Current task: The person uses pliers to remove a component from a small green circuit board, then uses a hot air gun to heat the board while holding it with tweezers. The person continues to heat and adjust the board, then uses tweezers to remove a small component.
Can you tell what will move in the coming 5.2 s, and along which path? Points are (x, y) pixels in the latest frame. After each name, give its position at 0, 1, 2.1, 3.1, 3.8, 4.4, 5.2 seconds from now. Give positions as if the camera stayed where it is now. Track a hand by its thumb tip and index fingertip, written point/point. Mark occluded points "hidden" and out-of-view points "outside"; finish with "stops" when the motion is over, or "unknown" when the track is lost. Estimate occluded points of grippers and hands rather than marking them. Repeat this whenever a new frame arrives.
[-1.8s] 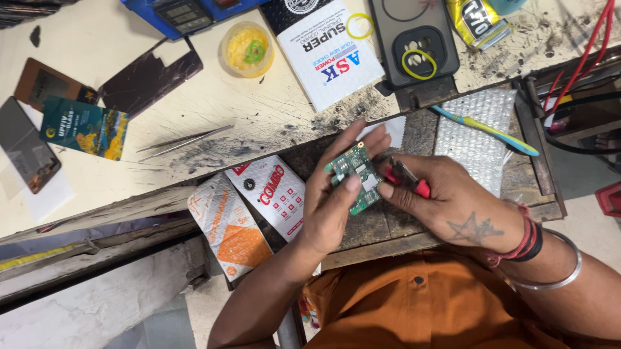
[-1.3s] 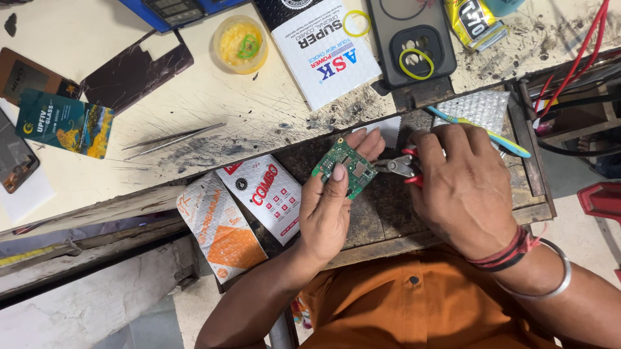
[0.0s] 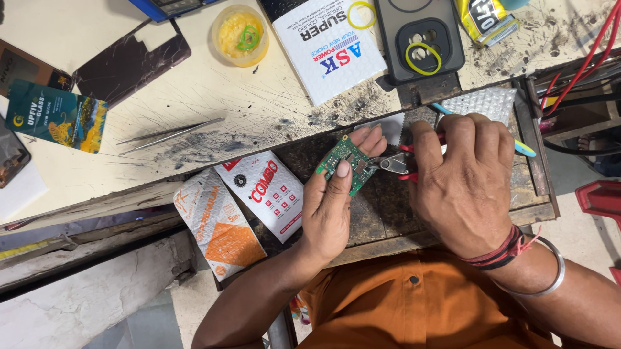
small green circuit board: (346, 166) (355, 167) (349, 163) (346, 160) (356, 161) (388, 186) (366, 170)
red-handled cutting pliers: (409, 165) (391, 161) (409, 163) (406, 161) (421, 161) (433, 161) (398, 175)
left hand: (341, 164)/(364, 132) (347, 162)/(373, 139) (339, 166)/(364, 130) (334, 160)/(362, 129) (347, 169)/(371, 125) (370, 165)/(400, 145) (345, 183)/(360, 136)
right hand: (422, 165)/(418, 121) (403, 153)/(405, 133) (414, 170)/(421, 137) (410, 167)/(420, 147) (389, 166)/(393, 158) (410, 174)/(410, 162) (396, 193)/(412, 161)

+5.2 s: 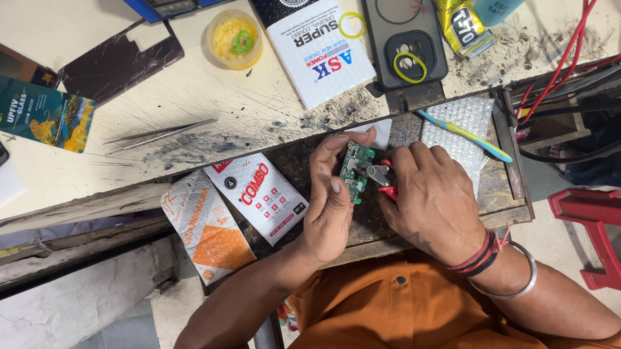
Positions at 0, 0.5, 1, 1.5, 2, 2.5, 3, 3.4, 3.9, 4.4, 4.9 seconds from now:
small green circuit board: (356, 172) (353, 173) (351, 175) (345, 177) (343, 180) (344, 182) (353, 178) (340, 172) stops
red-handled cutting pliers: (386, 178) (380, 180) (377, 184) (369, 186) (365, 190) (364, 194) (376, 191) (406, 192) (403, 194) (395, 191) (379, 182)
left hand: (337, 184)/(351, 140) (345, 198)/(340, 135) (351, 203)/(338, 143) (343, 202)/(335, 146) (342, 203)/(334, 152) (344, 206)/(337, 157) (338, 198)/(347, 144) (309, 181)/(325, 129) (305, 175)/(330, 128) (306, 177)/(319, 127) (319, 185)/(320, 130)
right hand: (383, 196)/(399, 165) (376, 197)/(392, 166) (375, 205)/(391, 174) (365, 203)/(383, 177) (359, 207)/(380, 182) (361, 207)/(378, 184) (374, 203)/(379, 169) (384, 196)/(395, 181) (387, 203)/(396, 182) (387, 199)/(384, 174) (385, 195)/(389, 168)

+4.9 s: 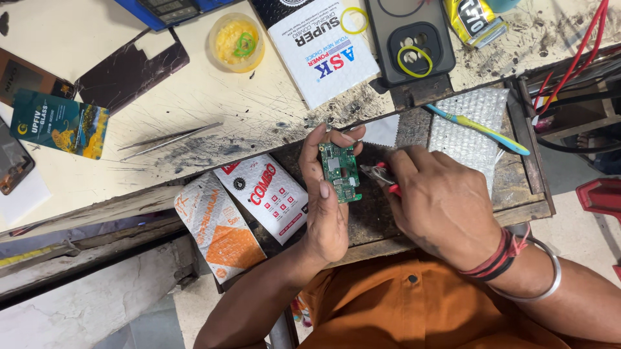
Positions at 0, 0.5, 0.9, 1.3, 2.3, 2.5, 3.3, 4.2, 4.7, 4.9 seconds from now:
small green circuit board: (340, 173) (341, 176) (340, 179) (339, 179) (336, 182) (338, 181) (351, 183) (362, 192) (356, 187) (356, 187)
red-handled cutting pliers: (386, 179) (374, 182) (370, 184) (370, 184) (364, 188) (365, 190) (373, 191) (464, 166) (468, 176) (468, 176)
left hand: (323, 186)/(323, 129) (328, 190)/(332, 140) (325, 191)/(330, 146) (325, 191)/(328, 146) (335, 188)/(331, 151) (338, 189)/(332, 150) (336, 183)/(352, 148) (370, 214)/(364, 182) (364, 203)/(355, 163) (365, 201)/(353, 159)
right hand: (393, 193)/(396, 165) (376, 195)/(384, 168) (374, 197)/(384, 169) (373, 198)/(381, 167) (367, 201)/(378, 178) (368, 203)/(377, 180) (371, 200)/(381, 183) (460, 174)/(485, 153) outside outside

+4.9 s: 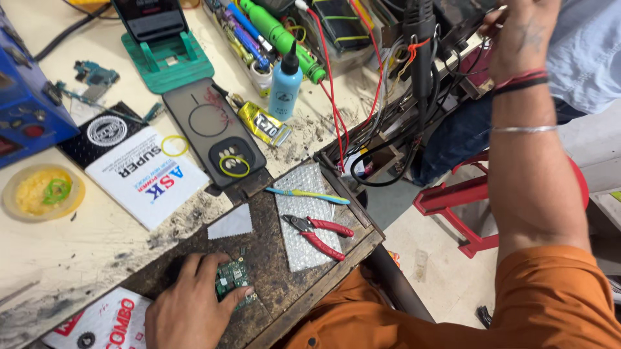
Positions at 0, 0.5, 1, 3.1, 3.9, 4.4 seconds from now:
metal tweezers: (16, 294) (16, 294) (16, 294) outside (178, 288) (219, 286)
black hot air gun: (420, 48) (420, 48) (420, 48) (391, 189) (286, 239) (248, 245)
left hand: (246, 291)/(223, 255) (247, 279)/(223, 250) (246, 272)/(224, 245) outside (178, 289)/(172, 282) (221, 287)/(211, 281)
right hand: outside (498, 13)/(483, 10) outside (444, 180)/(430, 183) (341, 224)/(324, 193) (303, 221)/(294, 189)

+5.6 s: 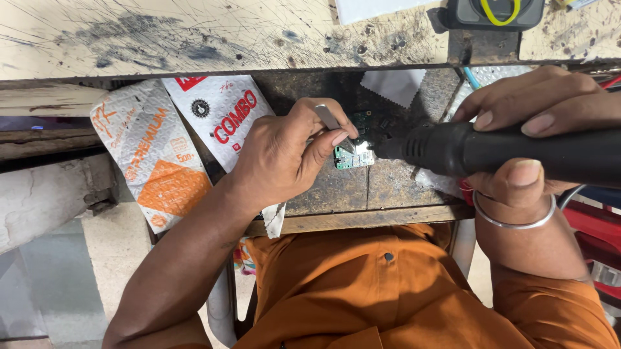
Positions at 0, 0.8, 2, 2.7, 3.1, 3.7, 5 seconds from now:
metal tweezers: (335, 128) (329, 129) (333, 174) (329, 165) (325, 158) (329, 181) (328, 173)
black hot air gun: (505, 151) (507, 152) (508, 157) (522, 158) (520, 158) stops
left hand: (345, 132)/(331, 122) (342, 136)/(330, 122) (353, 168)/(347, 157) (351, 162)/(345, 149) (347, 158)/(344, 144) (349, 164)/(347, 163) (351, 166)/(348, 155)
right hand: (514, 170)/(539, 119) (497, 164)/(531, 122) (490, 170)/(519, 128) (490, 170)/(531, 123) (490, 171)/(526, 124) (482, 167)/(521, 124) (483, 173)/(526, 125)

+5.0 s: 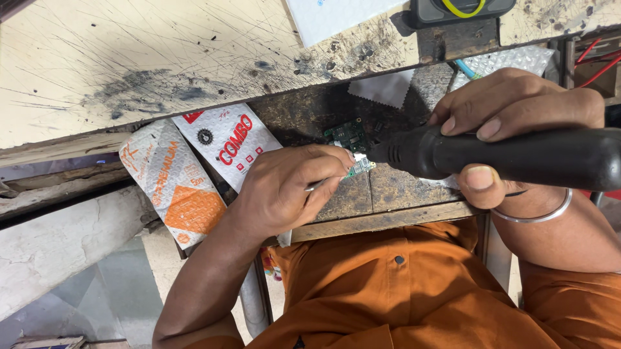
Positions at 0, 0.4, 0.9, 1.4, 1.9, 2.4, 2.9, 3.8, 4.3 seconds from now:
right hand: (466, 171)/(506, 117) (465, 172)/(506, 117) (462, 167)/(500, 119) (459, 166)/(493, 121) (463, 169)/(503, 117) (467, 165)/(507, 113) stops

